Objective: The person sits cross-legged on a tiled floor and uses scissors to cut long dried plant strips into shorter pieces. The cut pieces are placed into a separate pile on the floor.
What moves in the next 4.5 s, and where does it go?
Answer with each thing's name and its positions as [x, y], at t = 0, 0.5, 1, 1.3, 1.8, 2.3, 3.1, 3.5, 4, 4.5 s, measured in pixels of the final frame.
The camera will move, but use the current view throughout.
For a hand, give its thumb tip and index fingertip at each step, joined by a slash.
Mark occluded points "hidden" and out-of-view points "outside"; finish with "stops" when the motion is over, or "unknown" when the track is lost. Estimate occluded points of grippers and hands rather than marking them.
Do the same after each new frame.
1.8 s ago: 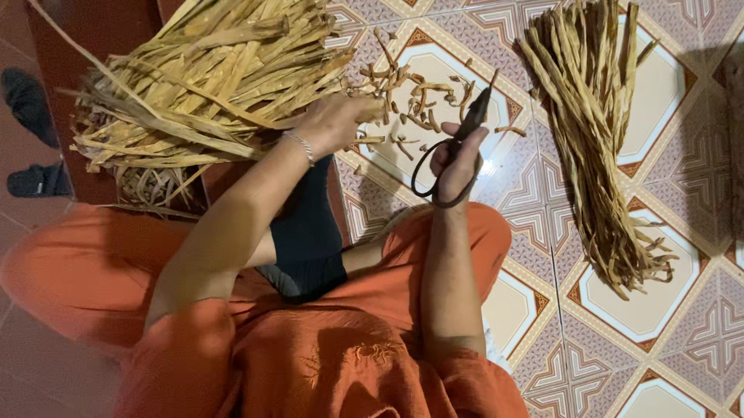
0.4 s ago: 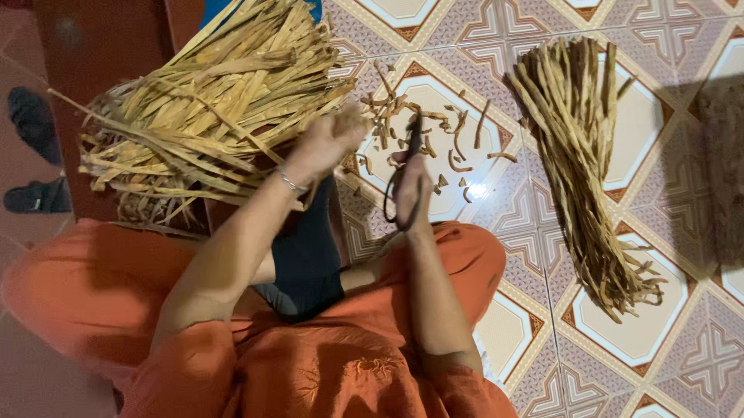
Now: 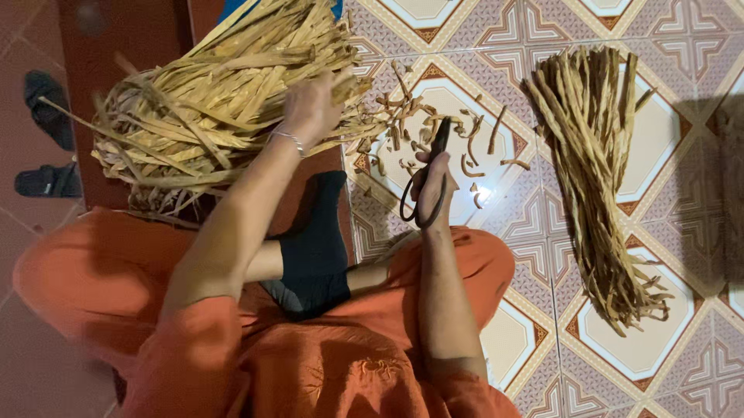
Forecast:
black metal scissors: [431, 170] [409, 169] [405, 174] [433, 171] [426, 174] [400, 170] [437, 167] [457, 173] [433, 174] [391, 174]
bunch of long dried plant strips: [221, 134] [228, 151] [245, 154] [235, 160] [230, 145] [235, 158] [234, 169] [241, 185] [243, 185] [239, 171]
left hand: [343, 105]/[331, 84] [372, 114]/[365, 105] [393, 142]/[385, 141] [371, 127]/[360, 138] [347, 102]/[352, 93] [390, 135]/[371, 140] [386, 148]/[379, 147] [369, 165]/[375, 165] [382, 146]/[379, 145] [375, 141]/[370, 133]
right hand: [449, 154]/[418, 159] [414, 159]/[401, 177] [405, 167]/[395, 175] [447, 161]/[414, 163] [435, 163]/[412, 166] [398, 165]/[389, 173] [461, 148]/[421, 155] [483, 158]/[449, 153] [444, 159]/[426, 155] [390, 171]/[386, 164]

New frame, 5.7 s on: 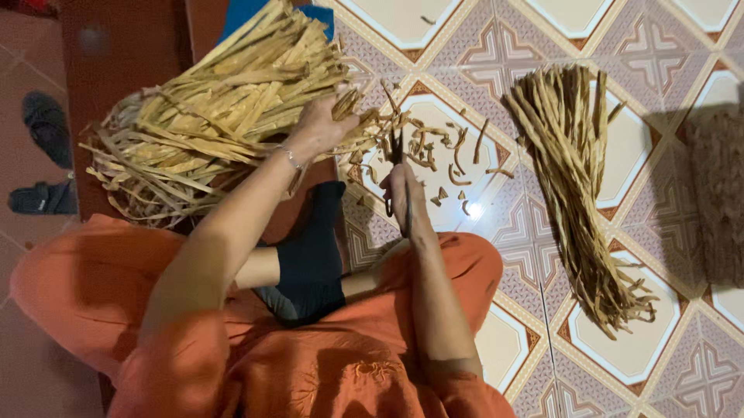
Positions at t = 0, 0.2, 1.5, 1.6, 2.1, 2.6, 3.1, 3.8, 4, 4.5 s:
black metal scissors: [399, 172] [389, 166] [361, 160] [382, 153] [403, 171] [378, 170] [388, 171] [393, 169] [389, 176] [386, 175]
bunch of long dried plant strips: [232, 151] [229, 143] [264, 179] [261, 207] [200, 150] [254, 171] [290, 193] [295, 195] [293, 193] [284, 188]
left hand: [358, 120]/[351, 115] [372, 114]/[366, 101] [352, 140]/[348, 129] [353, 175]/[352, 175] [290, 88]/[289, 60] [338, 109]/[329, 92] [378, 138]/[373, 131] [380, 150]/[377, 142] [381, 146]/[374, 142] [374, 138]/[367, 124]
right hand: [397, 166]/[388, 169] [384, 160]/[384, 138] [374, 155]/[350, 148] [403, 142]/[368, 137] [406, 153]/[390, 156] [375, 164]/[368, 155] [388, 168]/[382, 146] [395, 169]/[376, 160] [407, 162]/[370, 163] [397, 174]/[370, 153]

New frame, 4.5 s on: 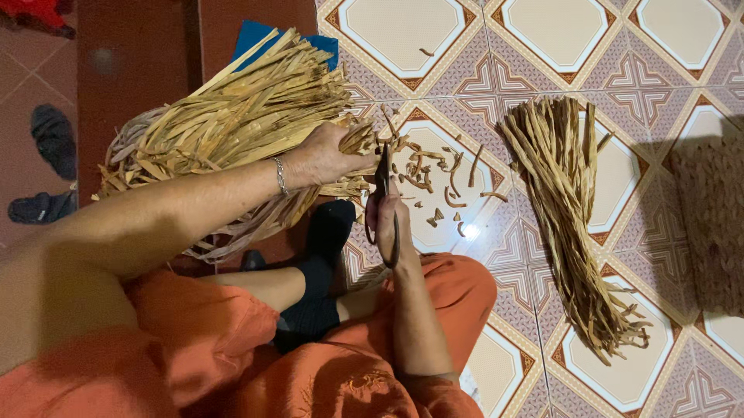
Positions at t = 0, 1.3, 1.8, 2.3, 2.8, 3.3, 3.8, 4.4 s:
black metal scissors: [385, 197] [393, 214] [393, 214] [393, 214] [393, 214] [393, 214] [393, 214] [403, 210]
bunch of long dried plant strips: [285, 207] hidden [400, 9] [352, 79] [333, 172] [318, 193] [303, 186] [288, 185]
right hand: [395, 197]/[370, 175] [359, 151]/[388, 110] [351, 3]/outside [467, 152]/[480, 146] [483, 197]/[481, 207] [457, 190]/[464, 193] [394, 212]/[413, 199] [390, 203]/[409, 200]

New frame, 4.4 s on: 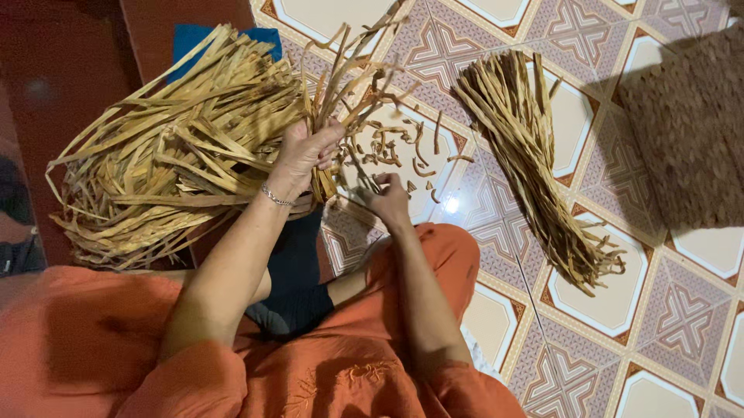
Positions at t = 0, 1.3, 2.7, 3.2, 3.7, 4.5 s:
black metal scissors: [367, 182] [408, 185] [448, 189] [404, 194] [419, 189] [416, 194]
left hand: [340, 130]/[336, 131] [352, 149]/[343, 149] [342, 151]/[341, 136] [346, 161]/[349, 146] [342, 156]/[341, 142] [347, 169]/[355, 157]
right hand: [359, 184]/[378, 178] [407, 182]/[387, 171] [450, 192]/[422, 167] [421, 179]/[366, 178] [419, 180]/[390, 169] [430, 179]/[376, 174]

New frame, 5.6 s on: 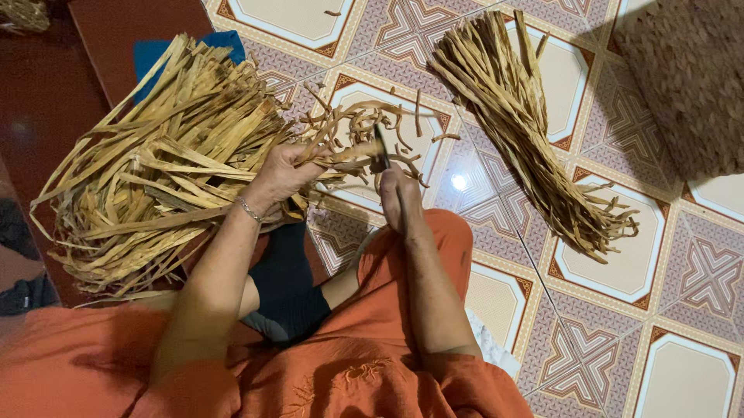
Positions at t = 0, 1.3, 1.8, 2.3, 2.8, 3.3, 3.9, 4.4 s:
black metal scissors: [385, 166] [391, 173] [402, 165] [372, 168] [340, 174] [348, 190] stops
bunch of long dried plant strips: [232, 192] [223, 186] [226, 187] [211, 178] [208, 160] [263, 136] [324, 113] [415, 163]
left hand: [323, 167]/[329, 157] [296, 135]/[299, 132] [320, 159]/[318, 163] [300, 122]/[297, 104] [251, 82]/[272, 59] [370, 129]/[360, 66] [251, 139]/[303, 127] [345, 102]/[353, 107]
right hand: [390, 170]/[377, 168] [402, 167]/[380, 150] [409, 160]/[388, 156] [356, 165]/[372, 151] [323, 175]/[333, 152] [292, 100]/[299, 98] [344, 100]/[339, 95] [517, 206]/[521, 195]

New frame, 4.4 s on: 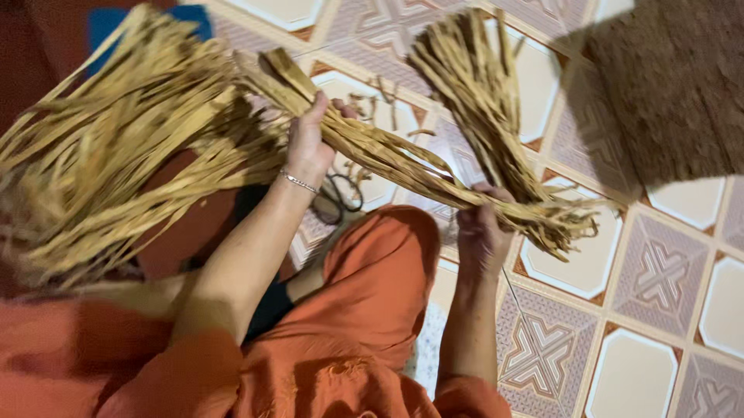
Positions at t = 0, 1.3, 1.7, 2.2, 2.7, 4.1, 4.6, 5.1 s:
black metal scissors: [335, 195] [335, 195] [325, 168] [326, 175] [327, 179] [312, 173] [316, 173] [348, 168]
bunch of long dried plant strips: [389, 157] [470, 132] stops
small bunch of dried plant strips: hidden [198, 181] [157, 199] [160, 198] [170, 197] [166, 197] [166, 203] [170, 204]
left hand: [320, 90]/[329, 96] [211, 113]/[211, 110] [258, 143]/[255, 140] [276, 141]/[273, 140] [291, 139]/[291, 141] [279, 129]/[276, 127] [293, 152]/[288, 147] [279, 179]/[277, 173]
right hand: [488, 204]/[491, 193] [376, 144]/[374, 143] [322, 177]/[332, 160] [324, 176]/[343, 163] [328, 170]/[316, 167] [308, 170]/[311, 155] [313, 168]/[314, 158] [361, 145]/[340, 149]

